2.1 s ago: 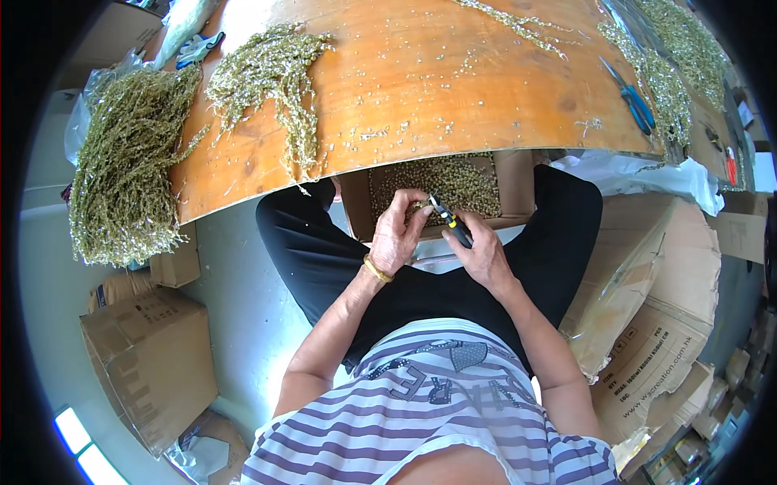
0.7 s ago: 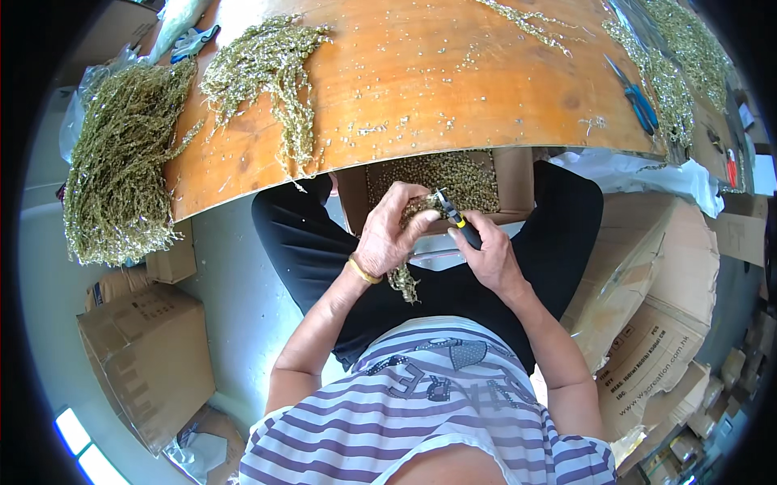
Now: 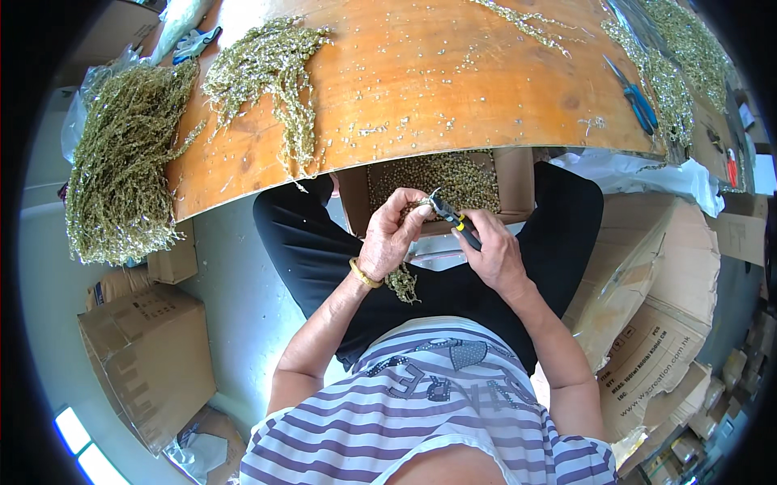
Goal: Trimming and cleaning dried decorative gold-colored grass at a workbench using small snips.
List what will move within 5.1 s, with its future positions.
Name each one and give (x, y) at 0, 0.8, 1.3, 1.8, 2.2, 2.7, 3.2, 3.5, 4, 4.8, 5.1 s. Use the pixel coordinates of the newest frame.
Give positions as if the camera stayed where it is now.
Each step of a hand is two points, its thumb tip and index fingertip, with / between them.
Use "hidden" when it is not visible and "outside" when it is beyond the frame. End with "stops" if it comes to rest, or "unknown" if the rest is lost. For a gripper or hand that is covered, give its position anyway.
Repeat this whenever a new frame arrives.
gold grass sprig: (407, 242) (413, 237) (415, 228) (401, 234) (392, 238) (414, 197) (414, 210) (418, 206) (427, 221) stops
left hand: (427, 208)/(429, 206) (426, 202)/(425, 196) (410, 209)/(413, 186) (420, 203)/(427, 192) (418, 207)/(419, 194) (409, 201)/(418, 185) (418, 220)/(421, 204) (406, 213)/(413, 206) (412, 217)/(420, 214) (428, 233)/(426, 224) (419, 223)/(423, 215)
right hand: (460, 236)/(466, 216) (451, 231)/(456, 217) (452, 233)/(450, 225) (458, 237)/(460, 223) (466, 233)/(470, 216) (470, 229)/(473, 202) (472, 229)/(474, 206) (470, 235)/(472, 211) (445, 231)/(445, 204) (445, 238)/(447, 207) (445, 231)/(451, 204)

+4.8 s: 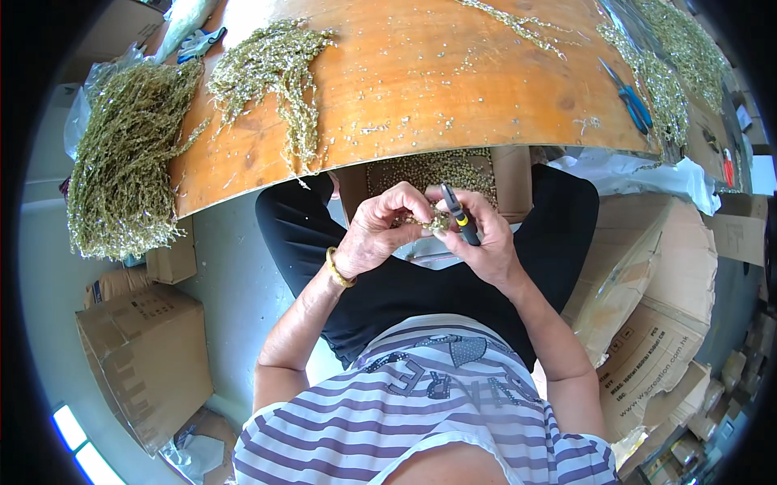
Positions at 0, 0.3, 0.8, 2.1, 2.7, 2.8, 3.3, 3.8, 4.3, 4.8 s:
black and yellow snips: (460, 217) (461, 213) (457, 214) (470, 191) stops
gold grass sprig: (431, 222) (428, 218) (426, 215) (432, 208) (431, 206) (431, 207) (435, 205) (432, 207) (430, 208) (444, 204)
left hand: (428, 230)/(427, 220) (420, 219)/(423, 211) (414, 213)/(414, 211) (419, 206)/(417, 198) (418, 210)/(418, 198) (416, 209)/(416, 196) (432, 208)/(425, 198) (427, 211)/(424, 203) (428, 211)/(427, 207) (431, 212)/(440, 200)
right hand: (445, 234)/(447, 204) (445, 228)/(451, 202) (433, 229)/(441, 206) (448, 207)/(448, 196) (448, 206)/(445, 191) (449, 204)/(444, 191) (444, 208)/(447, 190) (441, 212)/(446, 193) (444, 212)/(449, 194) (445, 211)/(454, 188)

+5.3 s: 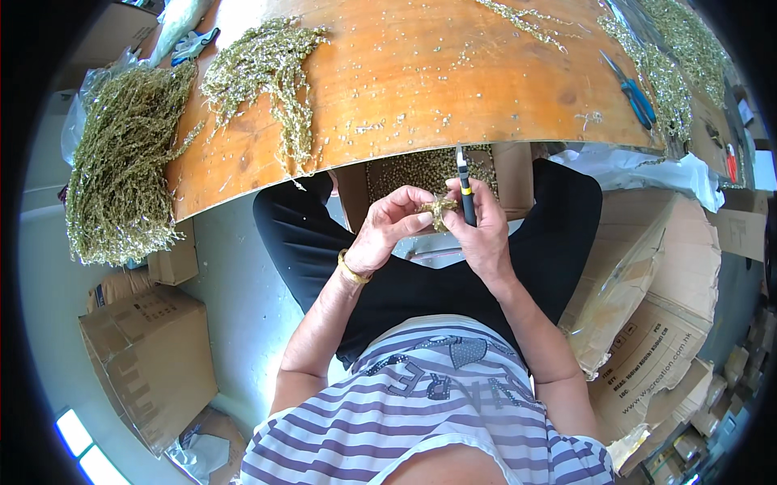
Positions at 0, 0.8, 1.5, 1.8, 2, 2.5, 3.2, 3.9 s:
gold grass sprig: (437, 211) (432, 217) (430, 209) (430, 217) (431, 216) (432, 214) (435, 228) (438, 217)
left hand: (429, 218)/(433, 202) (418, 208)/(428, 199) (430, 221)/(431, 205) (417, 207)/(429, 206) (416, 205)/(430, 206) (427, 217)/(429, 214) stops

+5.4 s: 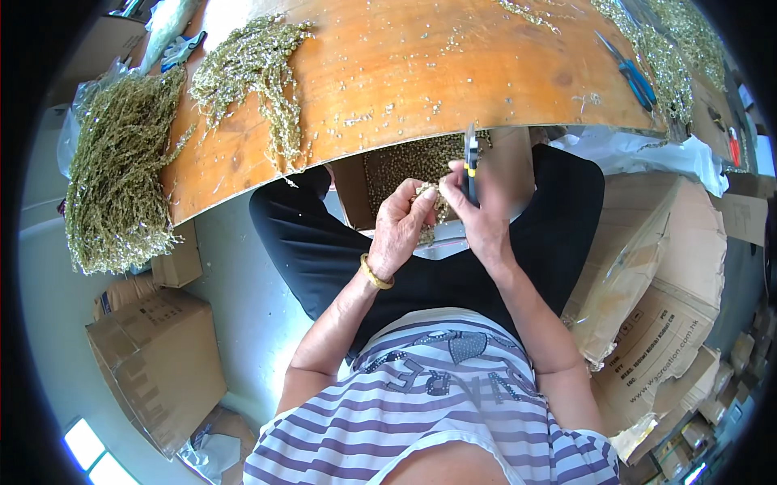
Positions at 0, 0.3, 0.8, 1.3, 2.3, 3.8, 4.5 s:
black and yellow snips: (471, 171) (464, 194) (473, 188) (466, 187) (457, 217) (469, 214) (464, 219)
gold grass sprig: (431, 207) (432, 218) (435, 205) (436, 225) (417, 199) (433, 200) (426, 199)
left hand: (435, 196)/(438, 203) (424, 188)/(433, 203) (437, 203)/(439, 190) (431, 203)/(438, 200) (415, 200)/(416, 187) (428, 199)/(430, 192) (426, 201)/(426, 190)
right hand: (446, 185)/(452, 167) (441, 207)/(453, 181) (450, 202)/(457, 182) (446, 204)/(454, 183) (461, 234)/(471, 218) (475, 230)/(480, 200) (463, 239)/(473, 215)

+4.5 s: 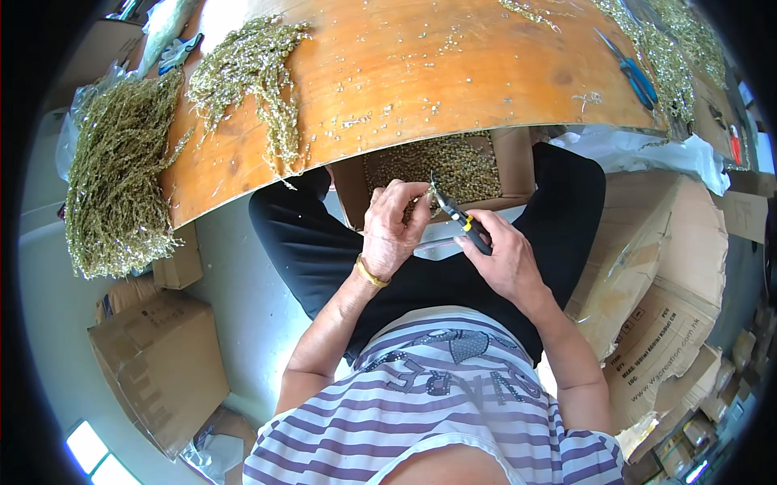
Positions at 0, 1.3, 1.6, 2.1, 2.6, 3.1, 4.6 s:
black and yellow snips: (464, 221) (464, 221) (467, 225) (464, 220) (463, 221) (463, 221) (469, 241)
gold grass sprig: (425, 201) (427, 197) (428, 196) (425, 197) (428, 197) (429, 198) (432, 217)
left hand: (425, 203)/(425, 192) (427, 198)/(426, 189) (425, 198)/(424, 187) (424, 200)/(423, 189) (422, 200)/(425, 186) (423, 202)/(425, 188) (428, 216)/(435, 205)
right hand: (462, 240)/(472, 216) (455, 240)/(458, 219) (464, 240)/(474, 213) (461, 237)/(471, 212) (462, 240)/(471, 220) (462, 239)/(470, 218) (469, 258)/(470, 264)

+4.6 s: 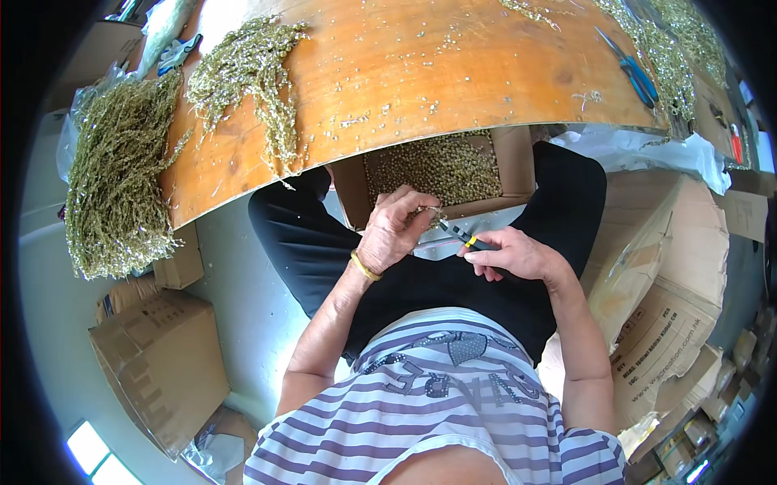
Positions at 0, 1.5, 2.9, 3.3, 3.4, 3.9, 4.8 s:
black and yellow snips: (469, 240) (463, 179) (463, 175) (462, 178) (464, 178) (466, 176) (459, 180)
gold grass sprig: (431, 216) (436, 192) (431, 193) (428, 193) (426, 193) (430, 194) (423, 190)
left hand: (427, 215)/(435, 204) (424, 193)/(426, 182) (432, 199)/(428, 174) (429, 200)/(423, 177) (426, 197)/(419, 173) (431, 204)/(428, 178) (421, 198)/(412, 167)
right hand: (469, 257)/(470, 263) (437, 200)/(445, 172) (440, 193)/(442, 174) (441, 196)/(444, 173) (442, 197)/(445, 175) (439, 194)/(446, 172) (436, 201)/(441, 178)

